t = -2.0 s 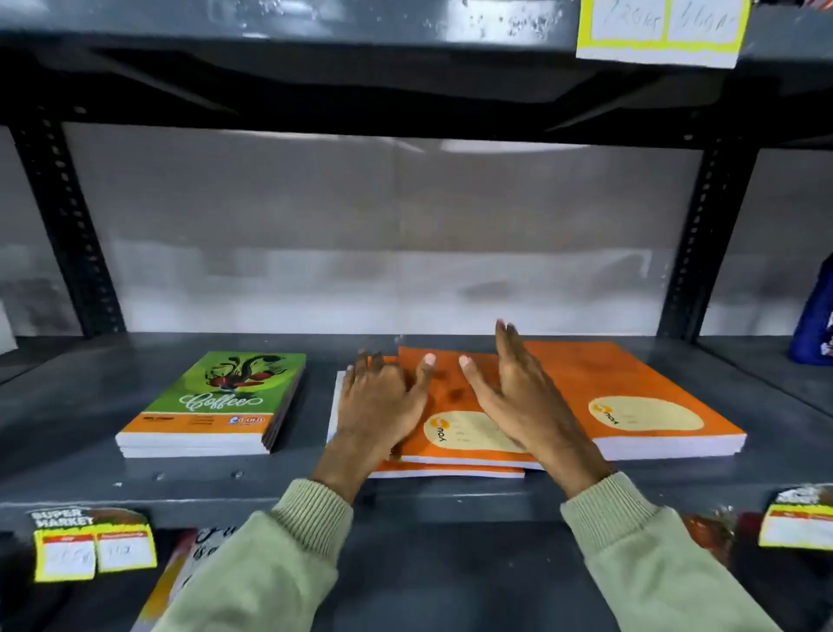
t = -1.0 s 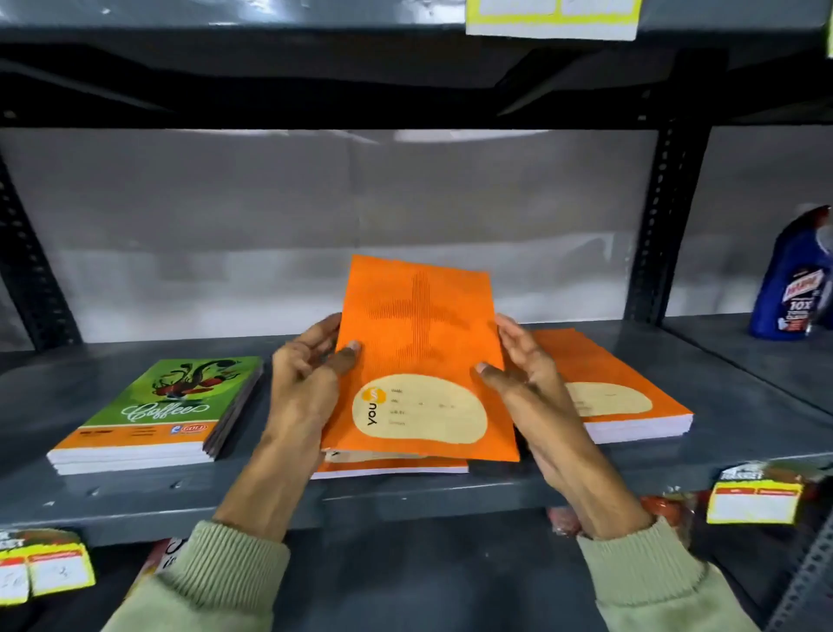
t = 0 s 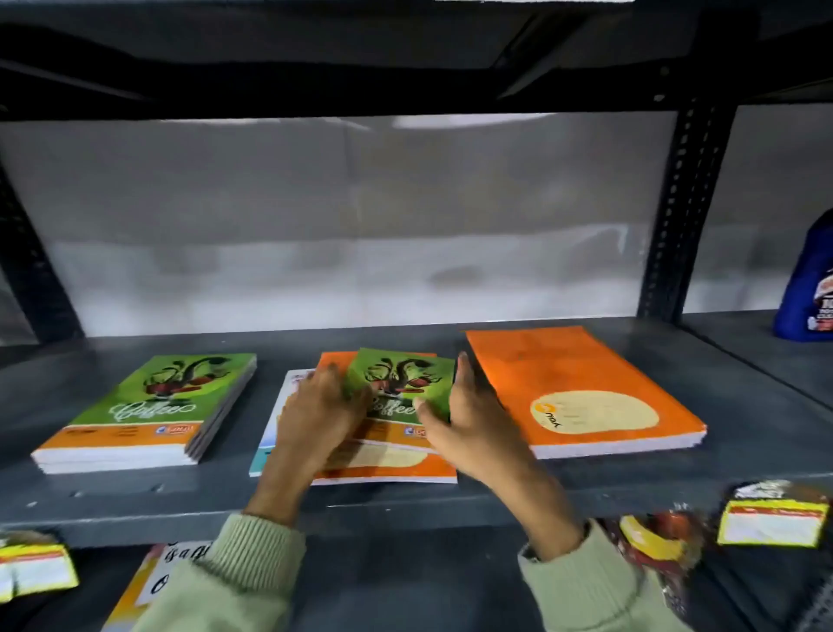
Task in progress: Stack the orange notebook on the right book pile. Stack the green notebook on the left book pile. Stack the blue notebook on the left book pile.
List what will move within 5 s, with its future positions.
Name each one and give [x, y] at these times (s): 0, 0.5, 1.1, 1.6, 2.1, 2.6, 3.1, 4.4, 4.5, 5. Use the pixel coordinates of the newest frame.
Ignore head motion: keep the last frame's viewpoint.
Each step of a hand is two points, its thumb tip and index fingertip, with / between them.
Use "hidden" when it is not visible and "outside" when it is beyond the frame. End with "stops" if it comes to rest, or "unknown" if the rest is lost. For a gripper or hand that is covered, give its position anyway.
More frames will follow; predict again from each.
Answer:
green Coffee notebook: [394, 391] [356, 356] [182, 392] [163, 398] [163, 398] [163, 398] [163, 398] hidden hidden hidden
orange notebook: [380, 446] [380, 446] [380, 446] [359, 411] [364, 373] [555, 355] [552, 362] stops
blue snowboarder notebook: [280, 410] [280, 410] [280, 410] [280, 410] [280, 410] [280, 410] [280, 410] [135, 394] stops
left hand: [373, 383]/[344, 384] [298, 372]/[301, 358] [116, 395]/[109, 392] [339, 405]/[321, 403] [312, 373]/[296, 326] [501, 351]/[485, 310] [424, 342]/[402, 327] [91, 390]/[111, 368] [96, 395]/[113, 379] [68, 455]/[78, 406]
right hand: [413, 401]/[458, 354] [341, 351]/[381, 309] [118, 379]/[209, 351] [373, 401]/[444, 374] [403, 387]/[424, 346] [631, 356]/[627, 303] [536, 338]/[544, 292] [108, 399]/[181, 354] [111, 409]/[177, 367] [162, 401]/[179, 380]

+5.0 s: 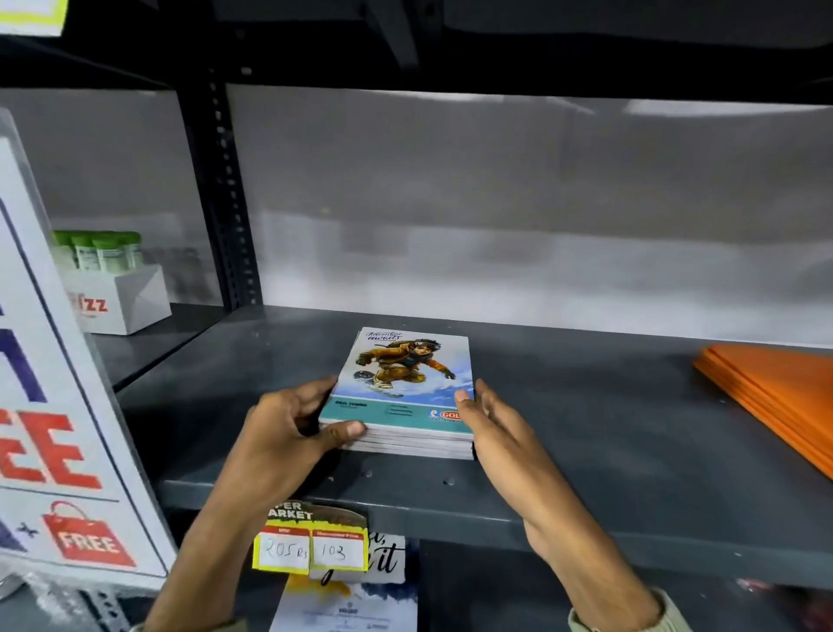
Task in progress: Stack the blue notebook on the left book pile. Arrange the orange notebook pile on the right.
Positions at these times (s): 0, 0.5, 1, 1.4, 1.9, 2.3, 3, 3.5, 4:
orange notebook: [785, 391] [785, 391] [785, 391] [785, 391] [785, 391] [785, 391] [785, 391] [805, 415] [800, 409]
blue snowboarder notebook: [404, 375] [406, 378] [402, 375] [402, 375] [402, 374] [403, 375] [378, 366] stops
pile of orange notebooks: [781, 408] [781, 408] [781, 408] [781, 408] [781, 408] [781, 408] [781, 408] [812, 435] [807, 431]
left hand: [365, 434]/[358, 383] [353, 432]/[344, 378] [347, 425]/[342, 388] [349, 429]/[347, 396] [324, 305]/[363, 336] [341, 317]/[385, 356] [602, 273]/[585, 291] outside outside
right hand: [462, 391]/[457, 368] [429, 447]/[445, 370] [433, 429]/[444, 370] [436, 428]/[438, 374] [468, 340]/[425, 376] [463, 349]/[437, 387] [710, 304]/[671, 309] outside outside

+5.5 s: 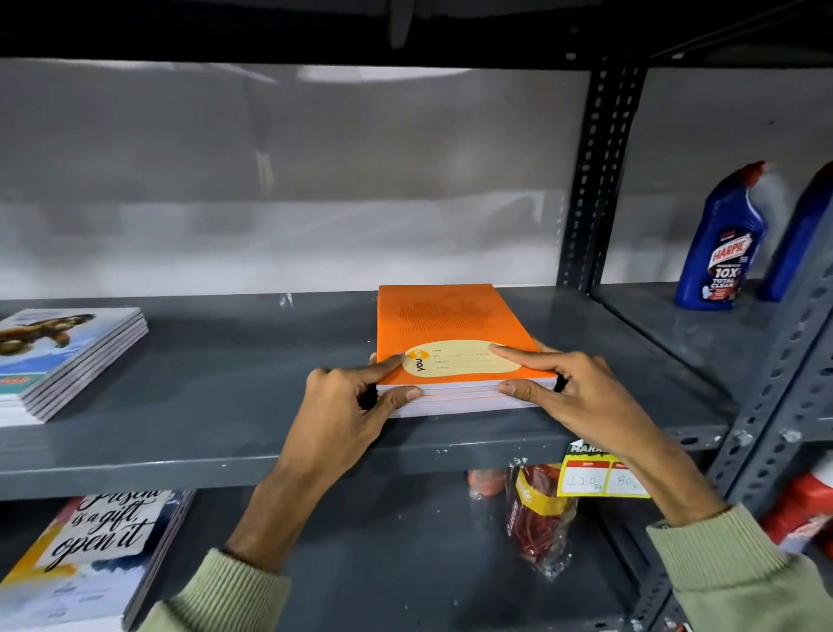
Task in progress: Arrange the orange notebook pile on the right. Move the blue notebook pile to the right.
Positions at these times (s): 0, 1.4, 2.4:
orange notebook: [453, 332] [381, 338] [188, 339]
blue snowboarder notebook: [46, 345] [46, 345] [76, 348]
pile of orange notebooks: [456, 351] [384, 356] [185, 357]
left hand: [417, 388]/[401, 344] [300, 317]/[319, 328] outside
right hand: [500, 392]/[491, 349] [430, 318]/[414, 338] [6, 310]/[54, 321]

